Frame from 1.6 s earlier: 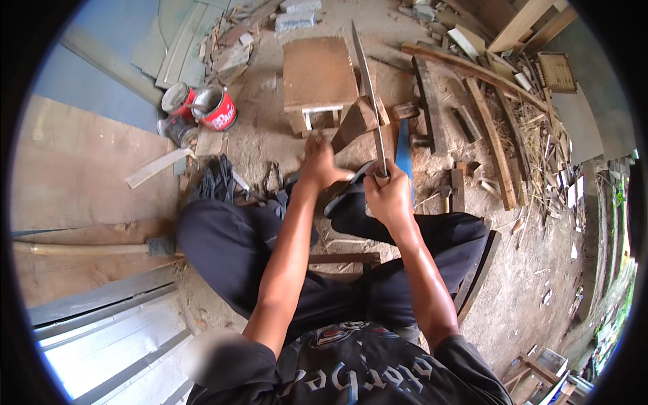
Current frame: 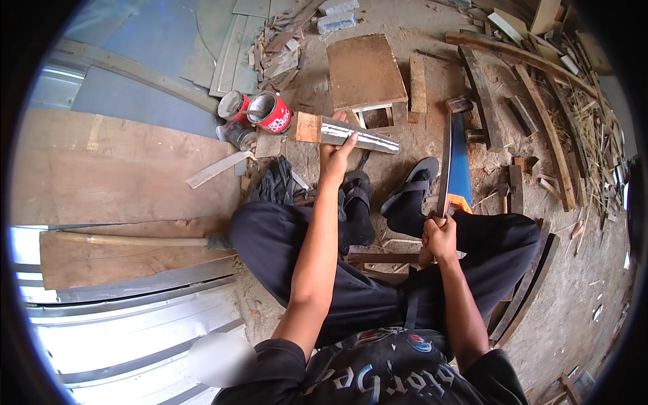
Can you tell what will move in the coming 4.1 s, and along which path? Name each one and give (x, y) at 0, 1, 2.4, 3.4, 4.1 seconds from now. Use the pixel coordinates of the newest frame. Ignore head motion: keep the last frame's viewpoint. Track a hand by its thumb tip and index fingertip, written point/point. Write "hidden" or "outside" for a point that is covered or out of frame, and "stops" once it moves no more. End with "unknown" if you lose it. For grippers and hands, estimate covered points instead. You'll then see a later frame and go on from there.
machete with wooden handle: (446, 172) (444, 167) (423, 177) (418, 177) (407, 181)
notched wooden beam with white stripe: (346, 134) (348, 134) (359, 136) stops
left hand: (356, 133)/(338, 111) (356, 136)/(345, 117) (373, 141)/(368, 119) stops
right hand: (428, 218)/(428, 216) (443, 244)/(439, 238) (416, 283)/(416, 273) (411, 292)/(408, 281) (408, 295)/(404, 287)

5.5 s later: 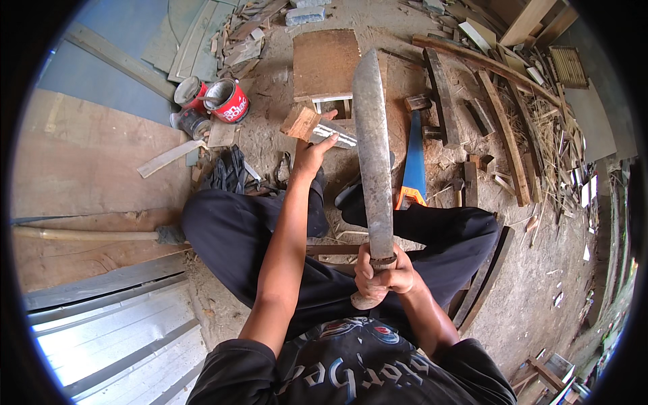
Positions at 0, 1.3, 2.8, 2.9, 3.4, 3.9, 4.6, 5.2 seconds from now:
machete with wooden handle: (376, 172) (395, 171) (416, 154) (414, 154) (421, 152) (540, 121) (450, 206) (432, 218)
notched wooden beam with white stripe: (320, 131) (330, 149) (337, 165) (336, 165) (334, 163) (328, 145) (331, 112) (317, 87)
left hand: (336, 138)/(331, 117) (349, 141)/(339, 134) (361, 157)/(353, 141) (360, 155)/(349, 137) (353, 150)/(349, 148) (327, 111)/(336, 105) (355, 99)/(334, 91) (366, 77)/(356, 48)
right hand: (373, 284)/(369, 274) (394, 255)/(389, 248) (386, 250)/(385, 241) (383, 249)/(382, 241) (391, 240)/(386, 233) (506, 166)/(497, 153) (436, 230)/(452, 226) (444, 229)/(462, 225)

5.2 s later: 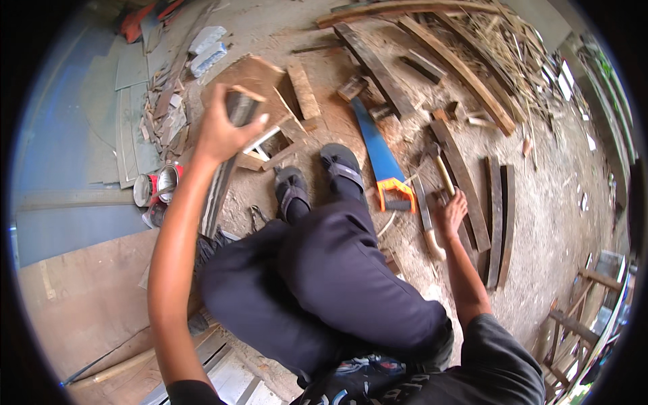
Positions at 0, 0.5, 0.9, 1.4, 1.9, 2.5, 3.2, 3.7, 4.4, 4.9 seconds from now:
notched wooden beam with white stripe: (227, 157) (234, 133) (233, 136) (233, 133) (231, 136) (232, 132) stops
claw hammer with wooden handle: (443, 172) (438, 161) (394, 147) (296, 78) (291, 59) (296, 79) (297, 81) (288, 60) (294, 62) (298, 78)
left hand: (268, 116)/(244, 88) (289, 110)/(272, 93) (295, 108)/(276, 94) (296, 105)/(274, 95) (295, 106)/(273, 95) (296, 105)/(275, 94) (295, 104)/(273, 93) stops
right hand: (441, 202)/(458, 189) (447, 182)/(453, 180) (410, 169)/(416, 177) (320, 97)/(332, 98) (313, 80)/(327, 84) (311, 90)/(329, 97) (307, 89)/(325, 97) (298, 74)/(320, 87) (298, 75)/(319, 88) (298, 86)/(318, 95)

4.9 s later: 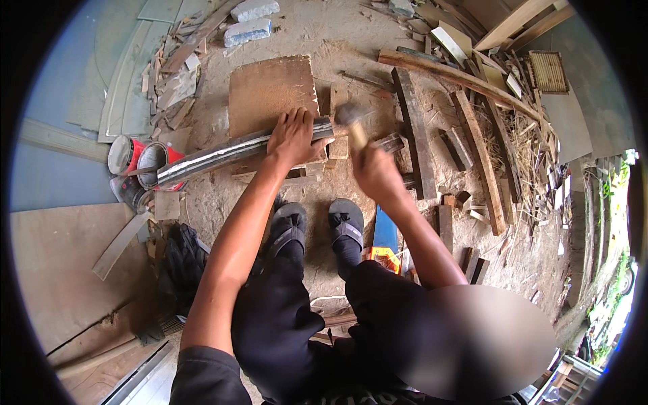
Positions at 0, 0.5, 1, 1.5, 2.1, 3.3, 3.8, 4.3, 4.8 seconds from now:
machete with wooden handle: (406, 260) (406, 260) (406, 260) (406, 260) (406, 260) (483, 345) (286, 220) (252, 269) (241, 242)
notched wooden beam with white stripe: (248, 146) (243, 148) (250, 148) (258, 177) (322, 218) (302, 262) (296, 310) (300, 327) (302, 327)
claw hammer with wooden handle: (357, 133) (356, 113) (401, 236) (403, 260) (397, 264) hidden hidden hidden hidden
left hand: (329, 141)/(308, 118) (326, 140)/(304, 119) (320, 149)/(302, 124) (305, 152)/(266, 108) (326, 171)/(312, 128) (253, 241)/(258, 200) (261, 310)/(253, 281) (268, 339)/(259, 319) (268, 337)/(264, 324)
right hand: (353, 142)/(364, 157) (353, 127)/(364, 147) (395, 244)/(402, 252) (403, 270)/(409, 267) (397, 312)/(407, 305) (473, 351)/(474, 339) (319, 372)/(331, 352) (306, 368)/(316, 349) (312, 378)/(324, 362)

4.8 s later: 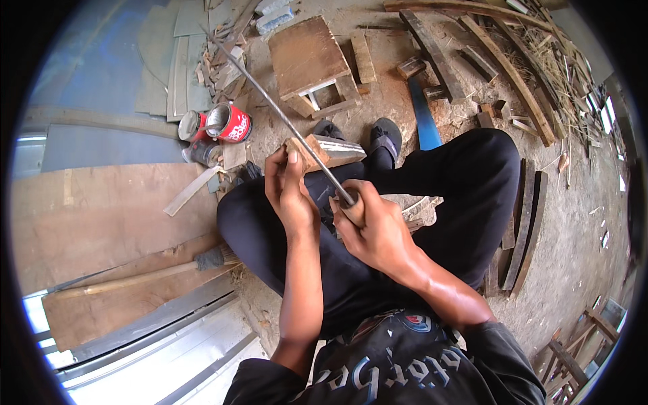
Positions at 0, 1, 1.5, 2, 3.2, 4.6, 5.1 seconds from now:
machete with wooden handle: (289, 125) (287, 136) (306, 158) (292, 134) (320, 164) (392, 123) (404, 117)
notched wooden beam with white stripe: (326, 152) (327, 162) (329, 166) (329, 165) (333, 174) (304, 129) (307, 120)
left hand: (293, 155)/(293, 150) (296, 173)/(294, 166) (293, 171)/(295, 164) (302, 175)/(300, 167) (302, 181)/(303, 178) (284, 121)/(278, 114) (282, 108)/(278, 95)
right hand: (338, 215)/(348, 189) (338, 232)/(351, 205) (342, 223)/(353, 207) (340, 229)/(354, 207) (352, 228)/(363, 215) (381, 193)/(387, 200) (392, 189)/(398, 196)

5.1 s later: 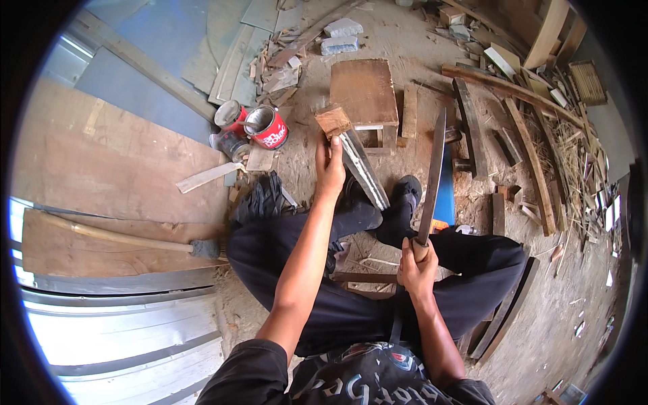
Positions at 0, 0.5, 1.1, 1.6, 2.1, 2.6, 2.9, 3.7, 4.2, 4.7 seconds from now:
machete with wooden handle: (434, 182) (392, 170) (329, 198) (331, 220) (294, 230) (320, 224) (322, 221) (323, 228) (286, 241) (315, 237)
notched wooden beam with white stripe: (352, 157) (347, 180) (366, 212) (364, 228) (358, 231) (358, 228) (358, 229) stops
left hand: (336, 138)/(334, 124) (327, 173)/(323, 155) (329, 214)/(326, 202) (325, 244)/(324, 232) (318, 249)/(315, 238) (319, 247)/(313, 239) (318, 247)/(313, 240) (312, 245)/(316, 243) (316, 242)/(318, 243) (315, 250)/(319, 247)
right hand: (405, 242)/(408, 249) (378, 249)/(384, 244) (342, 279)/(356, 260) (357, 289)/(371, 280) (354, 296)/(368, 283) (354, 293)/(368, 283) (357, 294)/(370, 278) (357, 295)/(371, 280) (355, 297)/(371, 285) (362, 292)/(376, 283)

